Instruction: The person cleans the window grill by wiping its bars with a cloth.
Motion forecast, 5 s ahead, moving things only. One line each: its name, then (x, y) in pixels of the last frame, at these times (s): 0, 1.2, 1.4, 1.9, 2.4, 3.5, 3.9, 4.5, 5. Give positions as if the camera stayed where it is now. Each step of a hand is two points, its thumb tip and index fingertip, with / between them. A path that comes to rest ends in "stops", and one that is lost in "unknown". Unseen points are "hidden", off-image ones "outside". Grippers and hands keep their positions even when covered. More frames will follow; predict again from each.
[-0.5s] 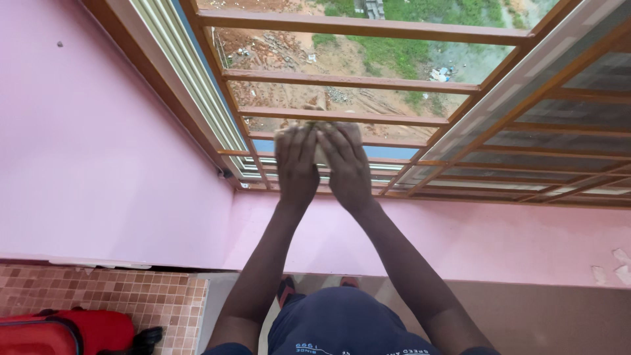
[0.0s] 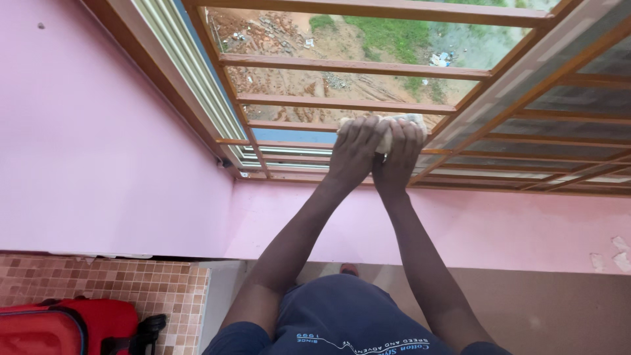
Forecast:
beige cleaning cloth: (385, 132) (414, 108) (349, 108) (379, 118) (326, 108) (329, 83) (368, 84) (358, 113) (391, 118)
left hand: (374, 142)/(382, 119) (402, 130)/(411, 97) (341, 131)/(342, 99) (377, 129)/(377, 102) (319, 115)/(320, 95) (315, 87)/(318, 63) (349, 87)/(356, 59) (340, 122)/(349, 103) (374, 130)/(383, 107)
right hand: (377, 140)/(392, 124) (408, 120)/(426, 106) (342, 122)/(363, 102) (368, 138)/(387, 113) (332, 123)/(332, 95) (342, 99)/(342, 67) (389, 101)/(384, 65) (363, 132)/(372, 109) (403, 137)/(402, 116)

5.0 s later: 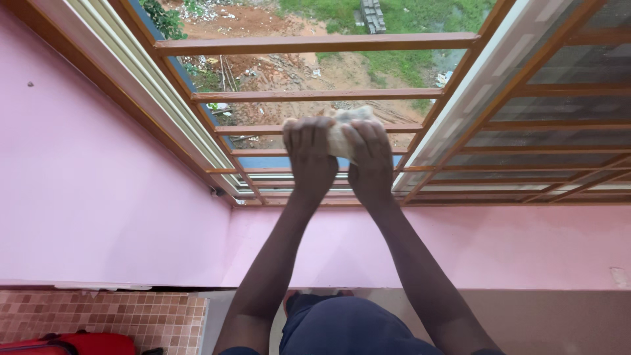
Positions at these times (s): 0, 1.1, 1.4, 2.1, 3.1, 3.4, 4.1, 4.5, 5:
beige cleaning cloth: (338, 131) (419, 121) (425, 118) (381, 147) (175, 99) (216, 164) (223, 154) (254, 128) (378, 127)
left hand: (325, 144)/(328, 121) (419, 150)/(440, 135) (423, 140)/(447, 123) (349, 163)/(369, 141) (155, 114)/(139, 87) (215, 156)/(216, 143) (234, 155)/(220, 138) (245, 139)/(244, 115) (367, 134)/(371, 111)
right hand: (355, 149)/(348, 129) (416, 144)/(429, 115) (421, 130)/(439, 106) (387, 165)/(401, 136) (196, 132)/(170, 107) (227, 182)/(205, 159) (235, 167)/(218, 146) (269, 140)/(254, 121) (393, 145)/(389, 126)

